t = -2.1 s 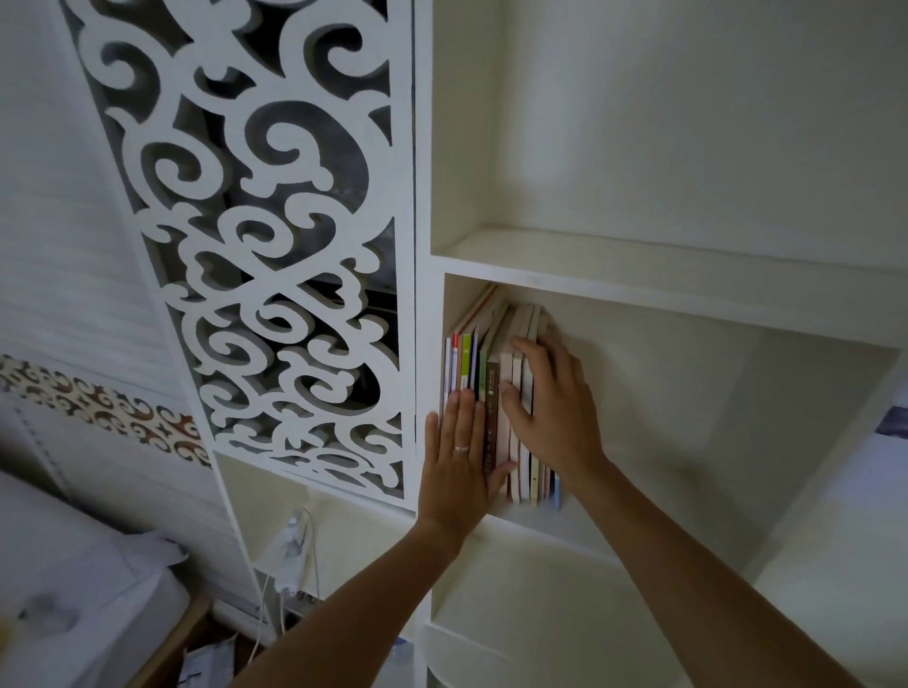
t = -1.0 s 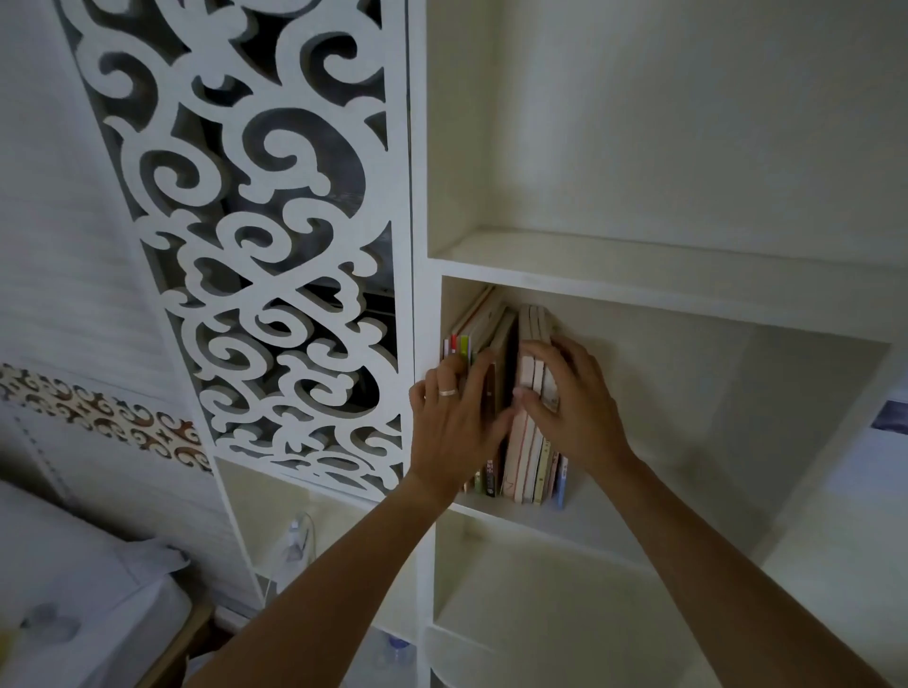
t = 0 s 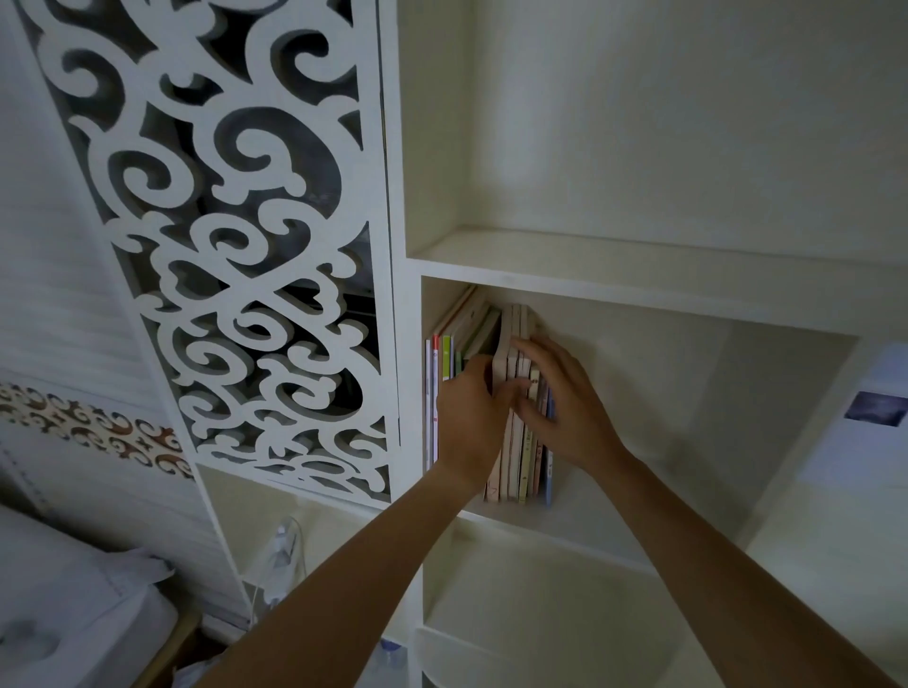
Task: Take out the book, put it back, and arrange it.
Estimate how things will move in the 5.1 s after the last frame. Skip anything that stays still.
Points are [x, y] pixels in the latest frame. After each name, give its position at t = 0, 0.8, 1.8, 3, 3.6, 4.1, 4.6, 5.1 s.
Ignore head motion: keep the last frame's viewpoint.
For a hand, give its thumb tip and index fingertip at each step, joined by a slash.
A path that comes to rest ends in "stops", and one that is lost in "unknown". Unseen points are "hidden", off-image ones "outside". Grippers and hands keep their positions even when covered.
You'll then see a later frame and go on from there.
peach salad cookbook: [497, 418] [493, 429] [502, 488] [485, 473] [385, 493] [384, 494] [460, 442] [472, 455]
left hand: [521, 375]/[508, 388] [503, 388]/[496, 404] [525, 454]/[490, 375] [446, 415]/[464, 430] [410, 456]/[408, 441] [403, 454]/[401, 438] [474, 411]/[466, 414] [487, 456]/[487, 410]
right hand: [514, 392]/[517, 342] [510, 404]/[523, 342] [510, 446]/[509, 399] [519, 469]/[520, 471] [527, 419]/[518, 362] [494, 381]/[493, 347] [507, 398]/[511, 346] [480, 425]/[499, 346]

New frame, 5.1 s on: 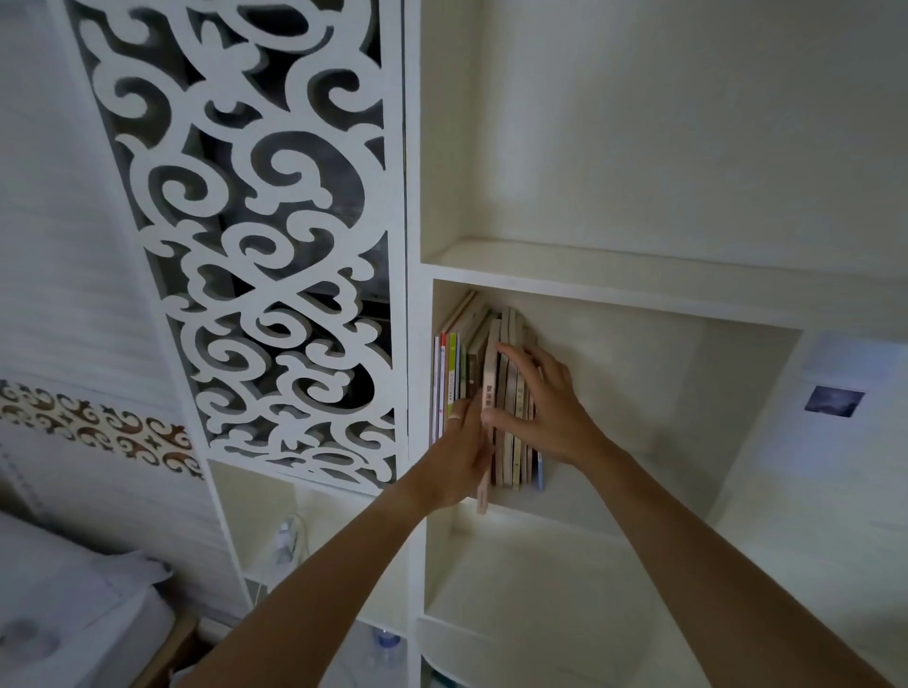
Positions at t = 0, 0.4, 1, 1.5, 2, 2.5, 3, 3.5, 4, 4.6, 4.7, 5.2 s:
peach salad cookbook: [488, 418] [477, 409] [465, 406] stops
orange and black book: [501, 433] [501, 433] [488, 419] [488, 413] [485, 436] [499, 447] [509, 472] [534, 497] [432, 466] [457, 462] [470, 457] [588, 463]
left hand: [489, 442]/[489, 402] [489, 420]/[473, 397] [488, 398]/[489, 336] [492, 388]/[489, 366] [506, 383]/[500, 379] [465, 385]/[489, 420] [462, 392]/[488, 394] [518, 470]/[511, 438] [423, 432]/[407, 402] [444, 421]/[437, 390] [455, 417]/[449, 385] [560, 481]/[587, 452]
right hand: [484, 411]/[500, 342] [487, 403]/[500, 342] [498, 394]/[507, 341] [518, 405]/[518, 346] [495, 417]/[493, 374] [502, 427]/[488, 388] [533, 439]/[524, 390] [583, 446]/[577, 453] [539, 411]/[534, 362] [515, 373]/[514, 366] [526, 367]/[521, 378] [598, 409]/[584, 421]

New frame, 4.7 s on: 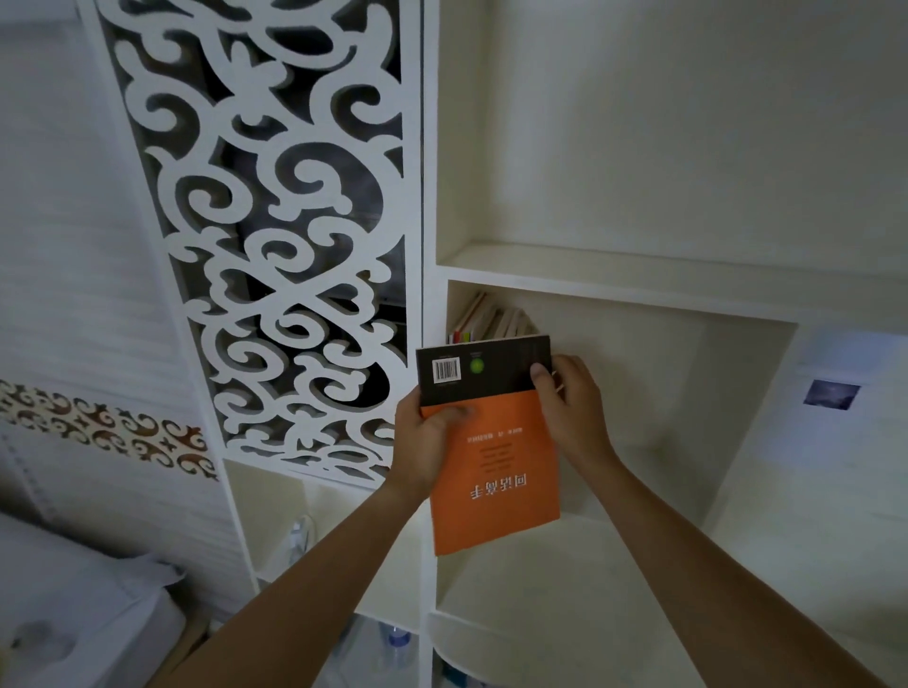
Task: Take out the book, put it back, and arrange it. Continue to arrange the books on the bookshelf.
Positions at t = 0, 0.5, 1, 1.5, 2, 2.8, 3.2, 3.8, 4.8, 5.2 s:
orange and black book: [491, 443] [601, 448] [595, 485] [494, 445] [436, 396] [482, 374] [536, 359] [460, 376] [519, 378] [522, 369]
white and pink book with a face on the cover: [517, 399] [517, 399] [517, 399] [517, 399] [517, 399] [523, 418] [538, 433] [513, 429] [542, 414] [516, 411]
bunch of small thin colorful books: [541, 444] [541, 444] [541, 444] [541, 444] [541, 444] [542, 441] [550, 449] [533, 446] [569, 428] [559, 389]
left hand: [471, 409]/[464, 381] [572, 469]/[598, 440] [481, 442]/[475, 435] [463, 419]/[474, 428] [430, 387]/[436, 402] [465, 388]/[469, 387] [503, 388]/[503, 378] [463, 403]/[467, 390] [494, 403]/[481, 390] [521, 405]/[487, 366]
right hand: [537, 363]/[532, 374] [606, 402]/[592, 416] [617, 448]/[597, 426] [560, 400]/[550, 383] [498, 374]/[499, 336] [529, 378]/[533, 342] [544, 371]/[547, 348] [502, 363]/[504, 343] [552, 376]/[549, 338] [516, 373]/[522, 344]

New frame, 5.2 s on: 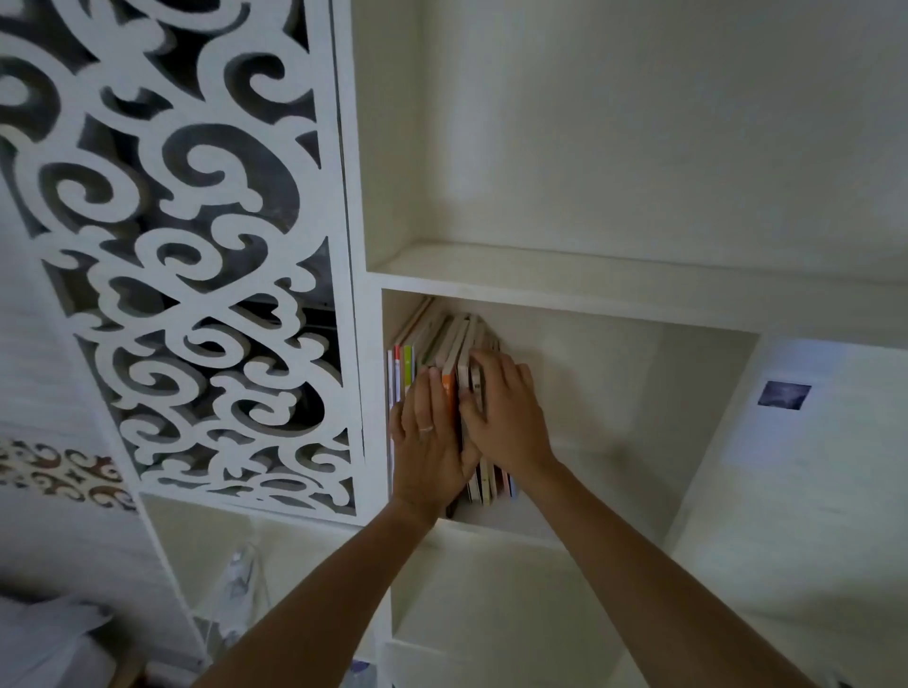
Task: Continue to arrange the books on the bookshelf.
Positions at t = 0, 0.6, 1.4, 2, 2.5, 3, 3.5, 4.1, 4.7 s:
orange and black book: [450, 418] [429, 424] stops
white and pink book with a face on the cover: [468, 433] [468, 433] [463, 446] [465, 479] [496, 500] [447, 514] [402, 488] [456, 444] [456, 405]
left hand: [472, 423]/[435, 380] [478, 431]/[439, 372] [470, 414]/[467, 384] [475, 401]/[466, 379] [442, 424]/[466, 433] [419, 451]/[419, 445] [374, 428]/[377, 424] [436, 384]/[439, 381] [461, 380]/[449, 372]
right hand: [465, 389]/[472, 356] [476, 392]/[477, 360] [478, 420]/[477, 360] [469, 482]/[455, 448] [531, 487]/[512, 466] [522, 421]/[510, 407] [468, 396]/[467, 366] [491, 403]/[496, 378] [465, 415]/[474, 371]

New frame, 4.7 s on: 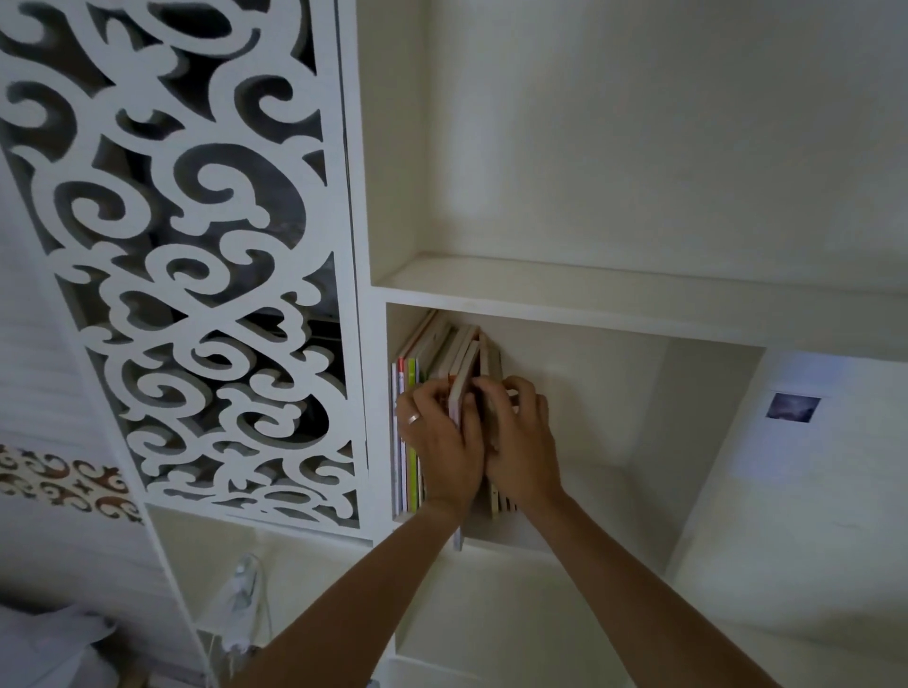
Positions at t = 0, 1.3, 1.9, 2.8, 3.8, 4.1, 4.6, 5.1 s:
book with dark brown spine: hidden [432, 388] [432, 388] [434, 447] [441, 551] [458, 544] [462, 489] [505, 477]
bunch of small thin colorful books: [508, 489] [508, 489] [508, 489] [508, 489] [497, 490] [495, 491] [497, 477] [555, 449]
left hand: [465, 392]/[452, 385] [464, 452]/[446, 407] [444, 414]/[459, 369] [448, 407]/[434, 392] [454, 490]/[460, 471] [470, 485]/[480, 450] [464, 436]/[467, 388] [510, 429]/[518, 397]
right hand: [468, 427]/[478, 383] [468, 435]/[488, 369] [469, 436]/[479, 360] [465, 433]/[473, 358] [437, 458]/[473, 377] [490, 442]/[493, 392] [478, 423]/[478, 390] [569, 416]/[576, 393]

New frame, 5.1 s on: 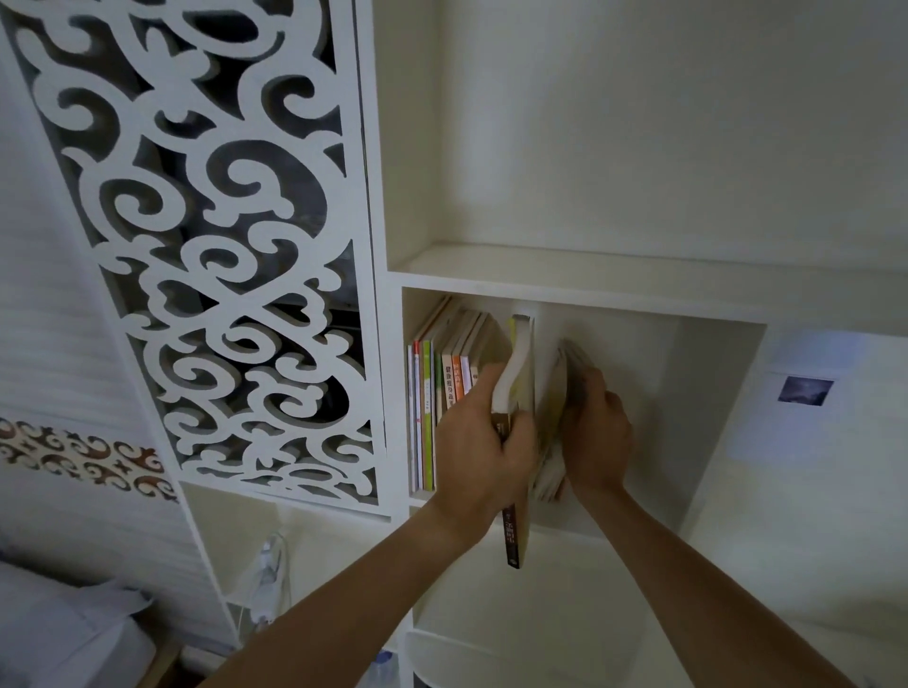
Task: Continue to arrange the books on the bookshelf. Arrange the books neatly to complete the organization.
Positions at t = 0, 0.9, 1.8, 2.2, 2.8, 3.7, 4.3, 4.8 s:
book with dark brown spine: [514, 447] [518, 425] [494, 381] [492, 403] stops
bunch of small thin colorful books: [562, 421] [573, 418] [531, 407] [526, 405] [548, 417] [606, 418] [542, 415] [535, 403]
left hand: [519, 402]/[526, 373] [509, 386]/[493, 356] [513, 440]/[526, 397] [518, 442]/[520, 399] [543, 408]/[557, 377] [610, 481]/[583, 463] [542, 468]/[526, 416] [532, 446]/[533, 417]
right hand: [578, 396]/[585, 375] [587, 407]/[587, 384] [527, 398]/[530, 373] [520, 446]/[535, 403] [556, 432]/[567, 417] [603, 420]/[614, 412] [525, 421]/[545, 402] [537, 404]/[529, 397]

